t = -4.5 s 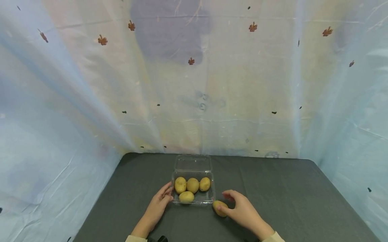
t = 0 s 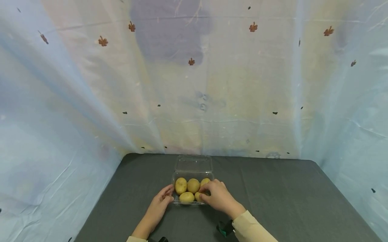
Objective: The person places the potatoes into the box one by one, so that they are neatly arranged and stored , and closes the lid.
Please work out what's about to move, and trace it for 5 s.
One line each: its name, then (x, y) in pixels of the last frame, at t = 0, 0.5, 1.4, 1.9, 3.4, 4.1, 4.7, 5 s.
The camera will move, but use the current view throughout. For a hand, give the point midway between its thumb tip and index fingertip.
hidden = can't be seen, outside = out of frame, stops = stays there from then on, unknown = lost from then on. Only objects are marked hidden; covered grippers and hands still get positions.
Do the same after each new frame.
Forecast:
left hand: (170, 191) (170, 191) (170, 191) (170, 191) (172, 179) stops
right hand: (196, 196) (202, 187) (211, 184) (209, 182) (209, 179) stops

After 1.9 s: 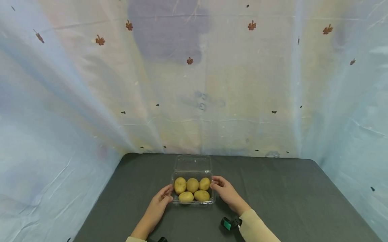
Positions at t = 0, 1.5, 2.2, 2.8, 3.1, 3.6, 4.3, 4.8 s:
left hand: (169, 191) (171, 178) stops
right hand: (208, 181) (209, 178) (210, 177) (209, 177) (210, 176) (214, 172) (211, 176) (211, 176)

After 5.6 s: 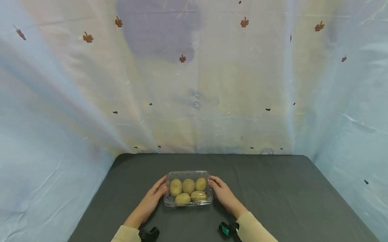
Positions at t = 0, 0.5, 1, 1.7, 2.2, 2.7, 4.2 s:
left hand: (163, 181) (163, 181) (163, 181) (164, 181) (164, 184) (163, 195) (164, 190)
right hand: (206, 179) (208, 196) (208, 196) (208, 196) (208, 201) stops

